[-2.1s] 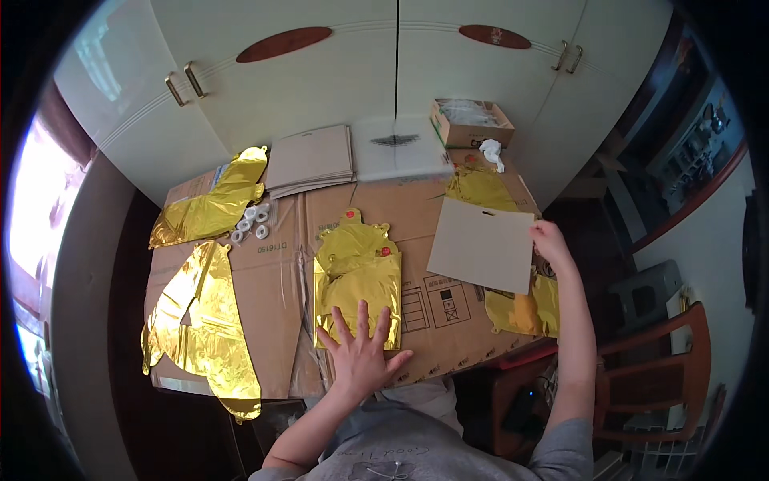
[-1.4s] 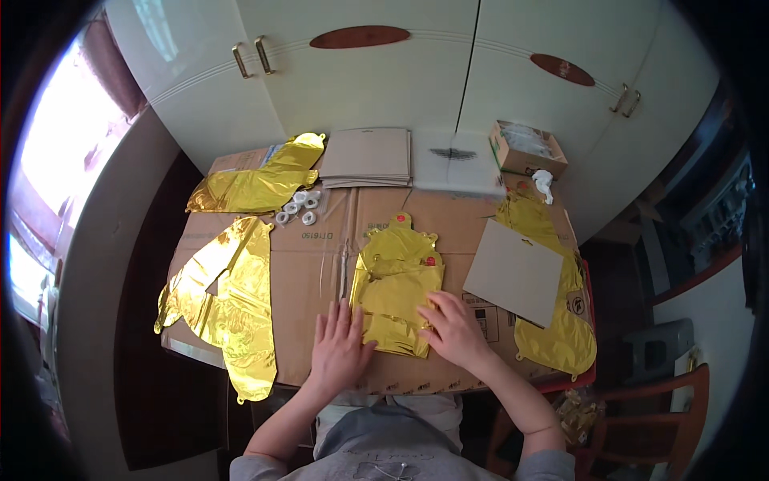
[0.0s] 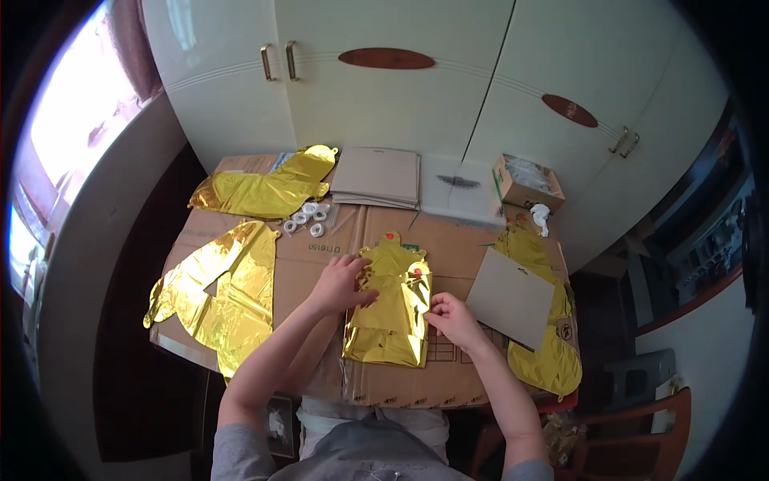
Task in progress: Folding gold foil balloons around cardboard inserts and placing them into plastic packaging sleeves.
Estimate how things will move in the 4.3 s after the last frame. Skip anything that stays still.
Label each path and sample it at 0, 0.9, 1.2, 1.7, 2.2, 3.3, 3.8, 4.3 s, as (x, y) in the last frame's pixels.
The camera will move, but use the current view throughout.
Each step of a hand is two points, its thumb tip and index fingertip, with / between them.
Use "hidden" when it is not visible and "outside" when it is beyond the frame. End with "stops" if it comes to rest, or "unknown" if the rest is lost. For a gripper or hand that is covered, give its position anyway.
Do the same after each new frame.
gold foil balloon with red stickers: (388, 303) (379, 309) (378, 308) (378, 309) (379, 309) (378, 308) (384, 307) (413, 313)
left hand: (373, 297)/(368, 256) (378, 295)/(373, 287) (371, 295)/(367, 286) (371, 296)/(366, 287) (375, 294)/(370, 286) (340, 349)/(329, 355) (359, 359)/(343, 328) (384, 365)/(378, 330)
right hand: (423, 314)/(425, 306) (415, 315)/(410, 307) (414, 315)/(413, 308) (417, 312)/(413, 301) (396, 369)/(387, 356) (397, 366)/(386, 356) (399, 369)/(391, 357) (434, 374)/(427, 362)

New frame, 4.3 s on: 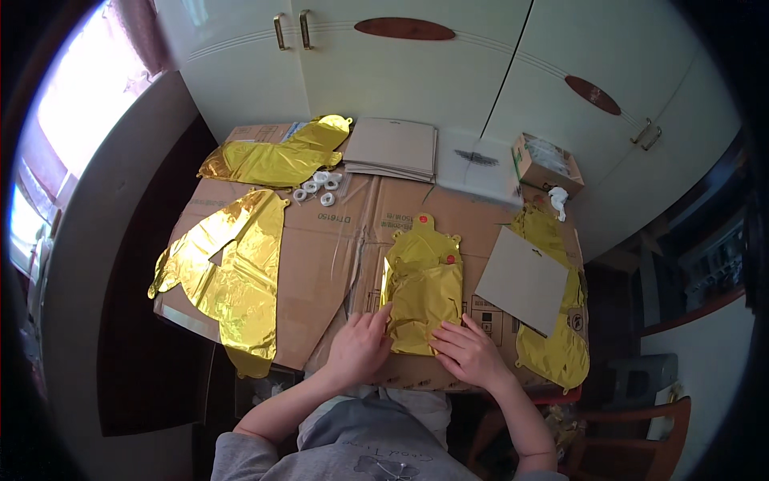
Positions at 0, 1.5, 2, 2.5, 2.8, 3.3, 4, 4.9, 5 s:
left hand: (389, 343)/(386, 306) (382, 320)/(371, 284) (378, 341)/(386, 315) (377, 353)/(394, 340) (371, 376)/(391, 369) (399, 325)/(414, 296) (400, 332)/(416, 301) unknown
right hand: (440, 355)/(435, 342) (439, 302)/(438, 296) (456, 319)/(445, 312) (452, 360)/(452, 355) (456, 377)/(451, 369) (455, 374)/(453, 368) (456, 371)/(456, 367) (460, 368)/(459, 364) (464, 366)/(461, 363)

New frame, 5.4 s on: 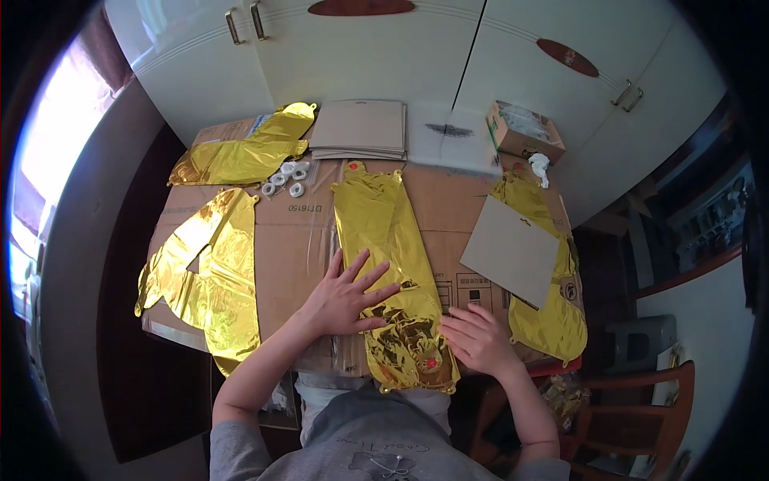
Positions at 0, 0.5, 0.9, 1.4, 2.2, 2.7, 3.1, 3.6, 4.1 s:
gold foil balloon with red stickers: (389, 277) (390, 281) (392, 302) (392, 302) (392, 302) (392, 302) (392, 302) (382, 300) (367, 296)
cardboard insert with FALL print and gray back: (511, 250) (511, 245) (512, 239) (387, 234) (379, 249) stops
left hand: (384, 323)/(398, 284) (385, 322)/(398, 283) (376, 299)/(377, 245) (352, 257)/(355, 254) (354, 281)/(351, 236) (380, 289)/(392, 262) stops
right hand: (450, 341)/(442, 328) (503, 288)/(503, 256) (509, 267)/(501, 248) (445, 216)/(448, 172) (425, 254)/(423, 233) (427, 255)/(428, 234) (444, 286)/(433, 260) (450, 375)/(425, 361) (448, 336)/(433, 331)

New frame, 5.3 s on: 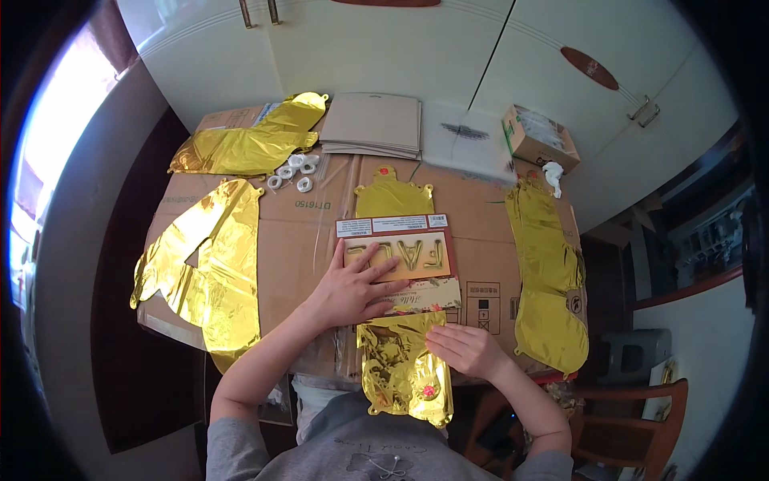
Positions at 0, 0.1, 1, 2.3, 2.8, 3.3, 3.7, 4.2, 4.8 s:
gold foil balloon with red stickers: (400, 326) (400, 326) (399, 262) (394, 251) (395, 246) stops
cardboard insert with FALL print and gray back: (395, 266) (395, 266) (395, 247) (400, 268) stops
left hand: (389, 308)/(406, 282) (389, 308)/(405, 283) (363, 295)/(381, 279) (413, 365)/(407, 313) (412, 365)/(416, 310) (413, 368)/(418, 311) (414, 367)/(416, 309) (421, 354)/(431, 300) (424, 327)/(446, 293)
right hand: (442, 351)/(430, 343) (442, 351)/(432, 342) (435, 286)/(436, 277) (430, 274)/(423, 252) (426, 271)/(428, 245) (426, 233)/(433, 215) (432, 227)/(435, 214) (429, 227)/(435, 213) (425, 228)/(434, 213)

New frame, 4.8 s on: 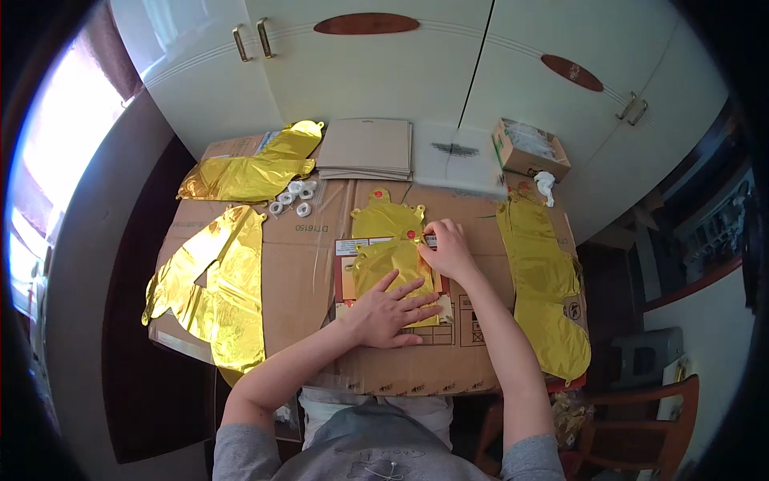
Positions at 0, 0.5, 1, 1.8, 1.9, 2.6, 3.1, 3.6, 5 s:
gold foil balloon with red stickers: (393, 260) (392, 259) (394, 262) hidden hidden (404, 266) (407, 268) (405, 261) (403, 270)
cardboard insert with FALL print and gray back: (392, 281) (392, 281) (392, 281) (392, 281) (392, 281) (468, 223) (523, 279) stops
right hand: (420, 246)/(428, 230) (416, 249)/(429, 226) (473, 214)/(471, 204) (474, 227)/(475, 230) (475, 229)/(477, 231) (519, 203)/(516, 205) (566, 267)/(568, 265) (401, 291)/(403, 259) (380, 241)/(386, 243)

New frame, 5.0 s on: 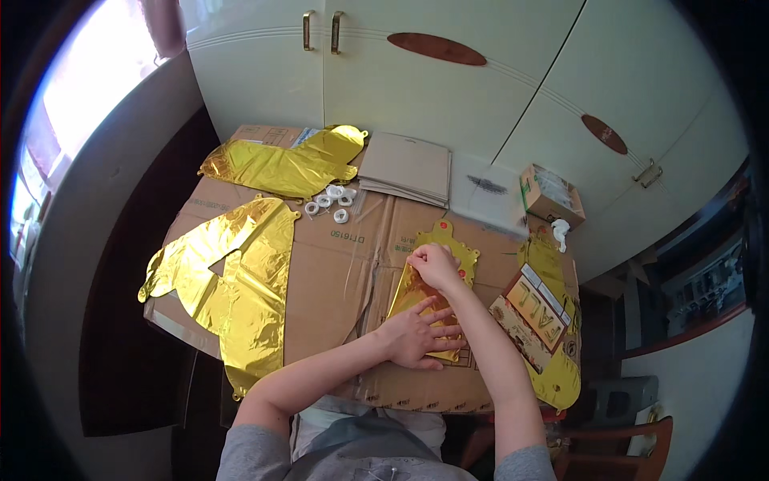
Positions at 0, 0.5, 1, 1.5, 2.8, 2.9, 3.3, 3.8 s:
cardboard insert with FALL print and gray back: (531, 316) (531, 316) (531, 316) (531, 316) (531, 316) (531, 316) (526, 313) (543, 299)
left hand: (442, 368)/(464, 341) (441, 366)/(460, 341) (441, 369)/(463, 341) (441, 368)/(463, 342) (415, 382)/(421, 333) (413, 382)/(418, 333) (433, 400)/(449, 348) (429, 393)/(451, 351)
right hand: (406, 260)/(410, 262) (403, 260)/(409, 261) (390, 304)/(403, 242) (395, 264)/(416, 225) (429, 234)/(442, 217) (462, 254)/(476, 223) (531, 330)/(547, 278) (562, 292)/(568, 291)

